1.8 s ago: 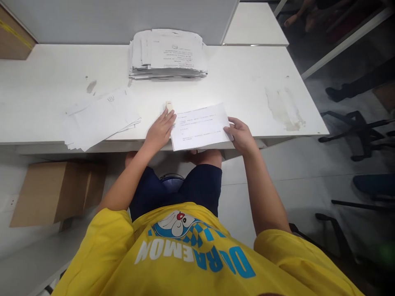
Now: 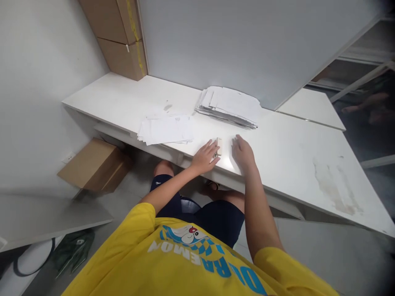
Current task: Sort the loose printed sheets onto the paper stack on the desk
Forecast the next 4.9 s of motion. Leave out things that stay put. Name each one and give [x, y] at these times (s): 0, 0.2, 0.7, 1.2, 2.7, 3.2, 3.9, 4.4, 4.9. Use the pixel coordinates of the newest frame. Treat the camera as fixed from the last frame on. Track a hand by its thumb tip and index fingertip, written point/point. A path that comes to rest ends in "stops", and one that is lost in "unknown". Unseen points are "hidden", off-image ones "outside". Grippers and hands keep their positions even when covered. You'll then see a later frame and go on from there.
plain-faced white sheets: [170, 129] [170, 128] [172, 134] [203, 179] [274, 163] [265, 171] [234, 177] [237, 175] [242, 170]
left hand: [218, 157]/[220, 146] [188, 146]/[185, 134] [154, 147]/[163, 142] [192, 166]/[193, 167] [237, 162]/[244, 163] [220, 166]/[235, 162] [206, 172]/[201, 179] [204, 167]/[200, 172] [229, 154]/[230, 139]
right hand: [234, 143]/[233, 135] [230, 159]/[229, 151] [228, 167]/[231, 158] [226, 178]/[236, 151] [286, 173]/[288, 171] [272, 176]/[274, 176] [255, 189]/[254, 189] [255, 187]/[255, 185] [262, 179]/[261, 178]

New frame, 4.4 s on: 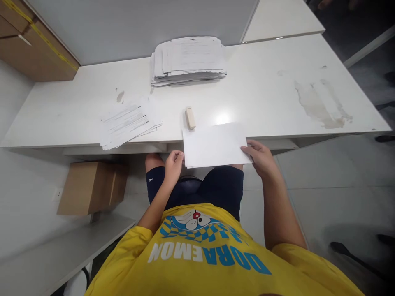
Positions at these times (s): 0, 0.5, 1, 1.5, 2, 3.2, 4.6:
plain-faced white sheets: [216, 146] [221, 136] [218, 133] [271, 99] [192, 58] stops
white sheets with faint central print: hidden hidden hidden hidden hidden [139, 125] [150, 124]
left hand: [182, 151]/[182, 157] [201, 127]/[197, 109] [198, 119]/[201, 114] [201, 120]/[198, 106] [200, 122]/[201, 116] [205, 130]/[209, 117] [135, 136]/[140, 138]
right hand: [240, 147]/[239, 145] [244, 136]/[243, 134] [242, 135]/[241, 137] [287, 114]/[291, 114] [215, 57]/[217, 49] [153, 130]/[151, 124] [160, 139]/[160, 128]

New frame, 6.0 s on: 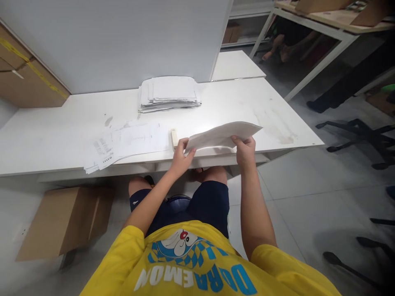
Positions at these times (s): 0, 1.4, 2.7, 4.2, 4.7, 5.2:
white sheets with faint central print: [223, 136] [215, 137] [225, 139] [202, 159] [195, 157] [195, 154]
left hand: [195, 147]/[190, 141] [189, 155]/[189, 149] [192, 157]/[194, 149] [170, 184]/[169, 173] [172, 179]/[175, 170] [166, 165]/[173, 161]
right hand: [231, 136]/[232, 134] [222, 143]/[224, 141] [229, 146]/[229, 145] [223, 163]/[227, 151] [217, 161]/[220, 148] [218, 158]/[220, 144]

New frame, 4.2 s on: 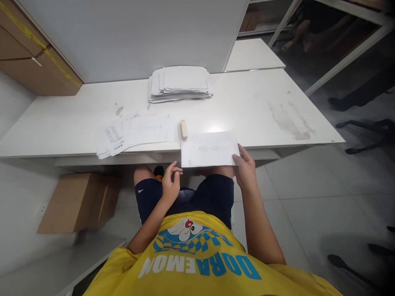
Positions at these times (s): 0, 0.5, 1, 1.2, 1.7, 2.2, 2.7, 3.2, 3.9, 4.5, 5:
white sheets with faint central print: [210, 150] [204, 146] [204, 144] [203, 141] [209, 140] [209, 140] [210, 140] [208, 140] [189, 78] [182, 74] [182, 74]
white sheets with faint diagram: [151, 129] [151, 129] [151, 129] [151, 129] [151, 129] [151, 129] [151, 129] [151, 129] [151, 129] [145, 128] [145, 140]
left hand: [177, 172]/[176, 162] [180, 167]/[183, 159] [175, 152]/[182, 150] [180, 138]/[184, 129] [192, 140]/[192, 126] [192, 138]/[192, 126] [189, 139]/[192, 127] [186, 140]/[187, 124] [186, 143]/[181, 125] [167, 139]/[166, 128] [125, 156]/[131, 153]
right hand: [232, 154]/[236, 144] [226, 153]/[230, 140] [227, 149]/[229, 137] [227, 149]/[230, 136] [231, 147]/[235, 135] [233, 144]/[233, 132] [231, 144]/[232, 132] [233, 142]/[230, 133] [204, 83]/[202, 77] [174, 116]/[170, 110] [162, 155]/[158, 144]

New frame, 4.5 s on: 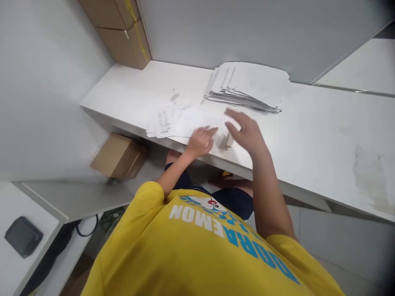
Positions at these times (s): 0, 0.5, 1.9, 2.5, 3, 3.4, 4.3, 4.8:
white sheets with faint diagram: [194, 122] [189, 131] [187, 134] [223, 139] [303, 146] [299, 147] [292, 154] [247, 168]
left hand: [209, 138]/[212, 127] [166, 138]/[171, 137] [174, 137]/[170, 131] [194, 138]/[193, 138] [242, 148]/[243, 142] [251, 146]/[251, 142] [251, 151]/[250, 151] [215, 145]/[218, 150]
right hand: [229, 121]/[227, 113] [198, 150]/[197, 139] [204, 152]/[196, 139] [245, 141]/[255, 119] [327, 153]/[326, 155] [309, 151]/[306, 154] [301, 156]/[304, 152] [273, 177]/[272, 173]

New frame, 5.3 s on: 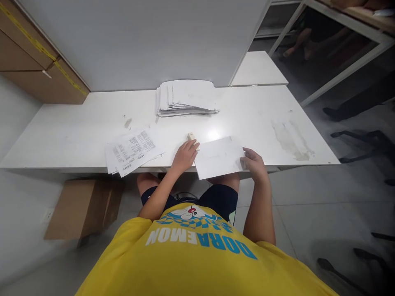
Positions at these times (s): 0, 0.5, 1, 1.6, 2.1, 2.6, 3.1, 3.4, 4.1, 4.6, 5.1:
white sheets with faint diagram: [219, 157] [220, 157] [237, 138] [199, 94] [192, 97] stops
sheet with dense printed tables: [136, 150] [136, 150] [136, 150] [136, 150] [136, 150] [135, 153] [145, 158] [161, 169] [170, 170] [172, 168] [173, 171]
left hand: [197, 152]/[200, 144] [197, 153]/[200, 147] [196, 155]/[198, 146] [199, 156]/[197, 145] [201, 156]/[198, 146] [169, 164]/[165, 151] [154, 175]/[161, 164] [169, 185]/[175, 176] [120, 179]/[123, 169] [112, 180]/[118, 168] [109, 177]/[114, 169]
right hand: [240, 157]/[239, 149] [240, 161]/[242, 152] [260, 144]/[264, 136] [216, 96]/[219, 89] [200, 112]/[205, 103] [225, 149]/[229, 139] [205, 175]/[198, 176] [183, 176]/[178, 173] [190, 175]/[189, 165] stops

